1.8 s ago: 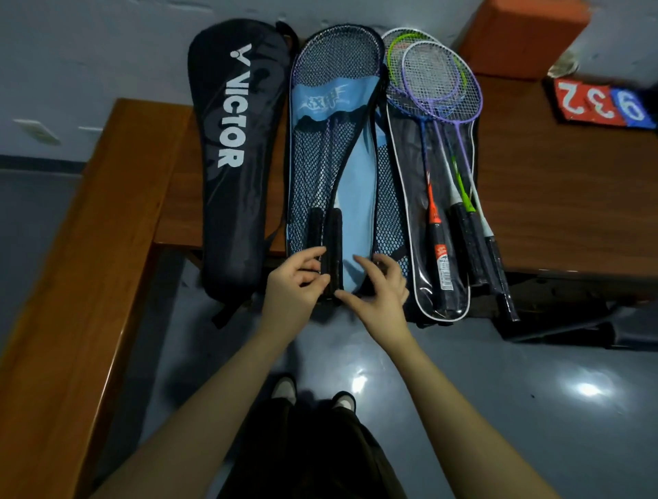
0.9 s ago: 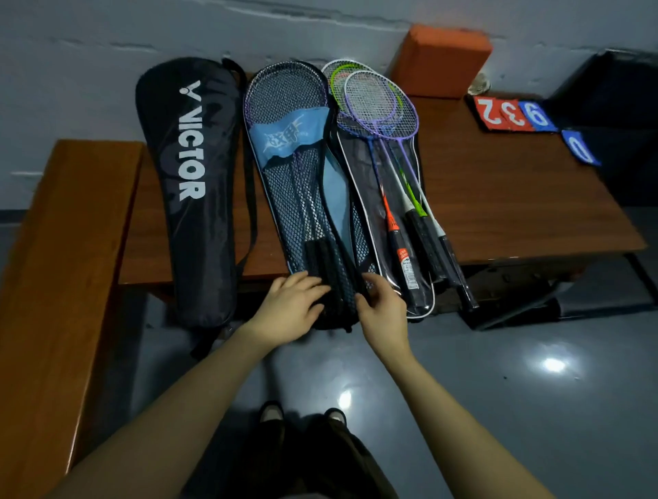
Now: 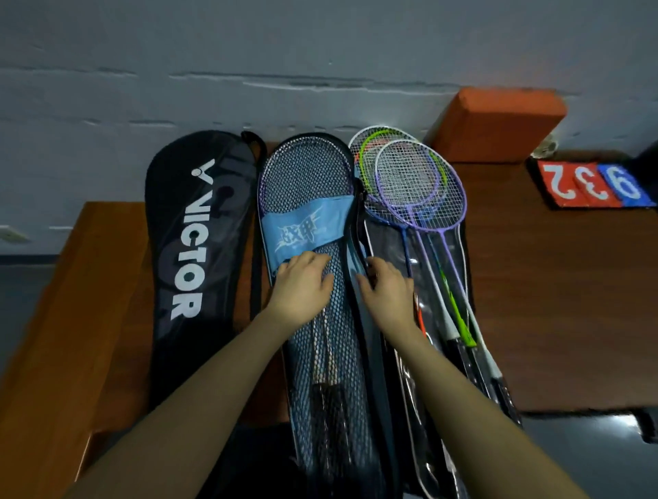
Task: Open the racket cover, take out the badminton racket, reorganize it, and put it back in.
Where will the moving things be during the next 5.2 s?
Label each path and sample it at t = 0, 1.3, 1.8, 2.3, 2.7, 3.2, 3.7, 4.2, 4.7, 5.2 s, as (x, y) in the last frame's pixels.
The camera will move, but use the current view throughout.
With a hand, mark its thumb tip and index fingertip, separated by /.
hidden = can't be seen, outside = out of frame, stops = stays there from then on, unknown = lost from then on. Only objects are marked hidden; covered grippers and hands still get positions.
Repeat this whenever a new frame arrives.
blue mesh racket cover: (319, 298) (314, 258) (298, 265) (305, 285) (324, 284) (325, 300) (316, 313) (327, 327) (332, 341) (346, 349)
left hand: (330, 269)/(328, 251) (302, 231)/(305, 210) (290, 238)/(292, 217) (326, 260)/(335, 245) (349, 259)/(350, 261) (343, 258)/(344, 256) (358, 310)/(364, 307) (354, 308)/(357, 306) (368, 387)/(375, 385) (388, 429)/(400, 416)
right hand: (361, 271)/(369, 257) (344, 189)/(349, 181) (331, 198)/(330, 201) (343, 281)/(342, 285) (361, 274)/(360, 273) (375, 319)/(375, 319) (370, 327)/(370, 326) (390, 406)/(390, 408) (383, 411)/(382, 408) (413, 481)/(411, 477)

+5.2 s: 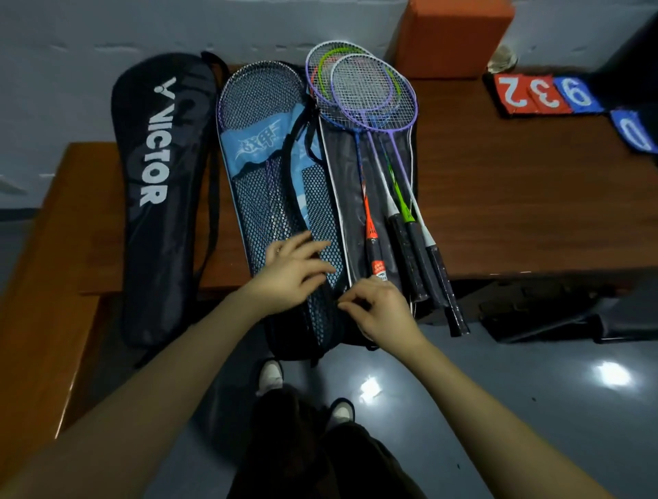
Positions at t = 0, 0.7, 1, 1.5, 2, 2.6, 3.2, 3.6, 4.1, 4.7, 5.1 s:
blue mesh racket cover: (283, 201) (285, 200) (278, 196) (274, 189) (267, 197) (200, 171) (131, 173) (138, 177) (155, 187) stops
left hand: (323, 271)/(336, 265) (341, 257)/(343, 252) (310, 265)/(300, 236) (277, 249)/(245, 226) (244, 238)/(236, 211) (163, 200)/(154, 168) (108, 204)/(98, 180) (109, 192)/(97, 168) (127, 223)/(125, 219) (244, 172)/(244, 156) (344, 185)/(330, 175)
right hand: (340, 304)/(340, 304) (352, 326)/(356, 326) (341, 283)/(345, 261) (306, 228)/(312, 199) (296, 219)/(293, 195) (236, 186)/(232, 161) (152, 188)/(152, 169) (154, 174)/(154, 159) (182, 218)/(197, 200) (305, 173)/(305, 165) (385, 189)/(389, 186)

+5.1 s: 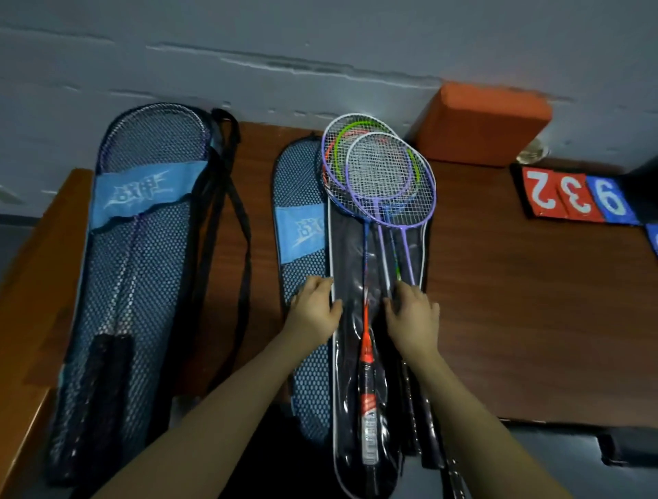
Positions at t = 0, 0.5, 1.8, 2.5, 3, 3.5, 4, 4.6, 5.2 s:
black clear-front racket cover with white piping: (368, 283) (373, 277) (368, 274) (308, 288) (303, 282) stops
pair of purple and white rackets: (397, 262) (409, 264) (405, 268) (357, 257) (404, 253) (421, 252) (430, 243) (459, 254) (416, 273)
orange and blue racket: (366, 262) (366, 260) (378, 262) (331, 261) (330, 257) (332, 255) (346, 243) (392, 250) (389, 253)
left hand: (342, 299)/(330, 277) (347, 297)/(333, 269) (351, 259)/(343, 228) (282, 289)/(266, 262) (350, 268)/(327, 242) (341, 269)/(340, 257) (354, 263)/(343, 241) (396, 268)/(387, 261) (354, 279)/(348, 261)
right hand: (388, 300)/(394, 295) (397, 291)/(420, 276) (407, 277)/(408, 257) (356, 276)/(358, 250) (401, 272)/(407, 248) (424, 271)/(426, 247) (434, 263)/(437, 241) (466, 274)/(469, 250) (420, 287)/(421, 265)

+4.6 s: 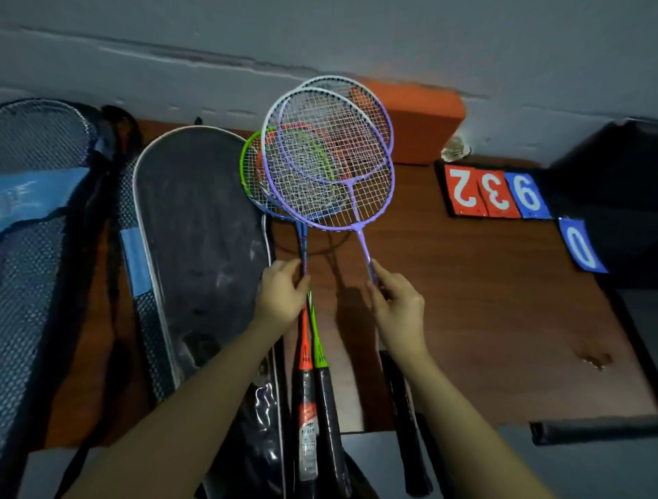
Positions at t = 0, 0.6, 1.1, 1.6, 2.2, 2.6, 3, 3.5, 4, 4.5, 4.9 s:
black clear-front racket cover with white piping: (214, 298) (214, 298) (214, 298) (214, 289) (203, 301) (189, 302) (187, 308) (191, 302) (193, 302) stops
pair of purple and white rackets: (368, 262) (323, 284) (309, 288) (311, 273) (309, 275) (309, 275) (309, 275) (308, 274) (303, 257) (303, 255) (307, 254)
left hand: (307, 279)/(300, 271) (262, 294)/(258, 274) (276, 320)/(261, 297) (265, 302)/(261, 307) (216, 294)/(218, 292) (213, 305)/(208, 306) (212, 319)/(216, 281) (216, 308)/(220, 275) (226, 300)/(227, 279) (239, 293)/(240, 272) (235, 284)/(235, 283)
right hand: (372, 284)/(373, 259) (324, 301)/(326, 277) (309, 308)/(309, 282) (303, 294)/(309, 267) (247, 308)/(261, 281) (243, 310)/(243, 291) (243, 307)/(240, 293) (303, 290)/(317, 269) (308, 264)/(309, 247) (298, 267)/(303, 246) (305, 272)/(309, 246)

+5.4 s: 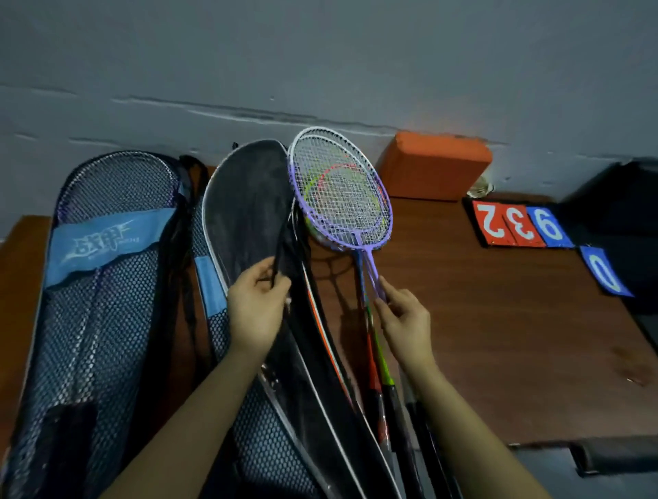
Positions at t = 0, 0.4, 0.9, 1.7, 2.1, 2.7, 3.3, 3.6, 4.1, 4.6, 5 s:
black clear-front racket cover with white piping: (278, 309) (294, 312) (310, 306) (328, 307) (328, 312) (347, 328) (344, 329) (299, 315) (311, 320) (340, 354) (349, 367)
pair of purple and white rackets: (375, 280) (400, 295) (427, 326) (446, 330) (451, 343) (420, 353) (354, 312) (326, 296) (331, 296) (339, 308) (337, 302)
left hand: (283, 274)/(281, 260) (317, 275)/(311, 257) (337, 267)/(331, 255) (350, 270)/(346, 258) (345, 268)/(333, 257) (373, 281)/(361, 264) (353, 303)/(350, 284) (309, 283)/(306, 266) (372, 320)/(345, 282) (399, 463)/(372, 422) (396, 470)/(390, 447)
right hand: (378, 301)/(380, 275) (407, 321)/(403, 294) (442, 350)/(435, 327) (461, 350)/(455, 331) (467, 363)/(462, 349) (443, 383)/(433, 353) (369, 334)/(362, 304) (335, 319)/(330, 304) (394, 359)/(385, 345) outside/(437, 439) (457, 485)/(442, 442)

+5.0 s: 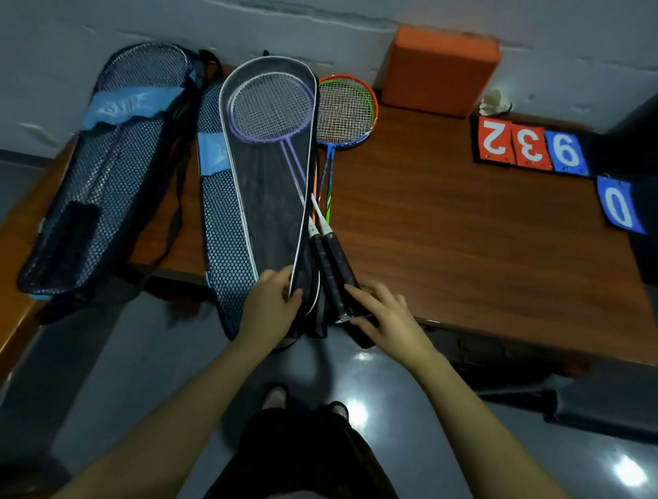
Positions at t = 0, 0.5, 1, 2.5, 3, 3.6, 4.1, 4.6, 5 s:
black clear-front racket cover with white piping: (270, 196) (266, 190) (263, 188) (282, 181) (287, 176) (282, 170) (258, 148) (252, 162) (252, 151)
pair of purple and white rackets: (296, 172) (294, 165) (282, 158) (289, 164) (289, 164) (289, 164) (262, 153) (258, 166) (252, 141)
left hand: (298, 287)/(299, 273) (298, 285)/(298, 259) (301, 269)/(306, 248) (308, 282)/(318, 267) (308, 215)/(310, 197) (299, 132)/(303, 122) (290, 94)/(281, 92) (266, 115)/(275, 103) (249, 109)/(249, 83)
right hand: (353, 317)/(347, 281) (336, 304)/(334, 284) (308, 299)/(304, 280) (336, 274)/(335, 264) (337, 212)/(339, 204) (318, 145)/(331, 136) (280, 133)/(283, 119) (276, 144)/(281, 133) (289, 79)/(301, 66)

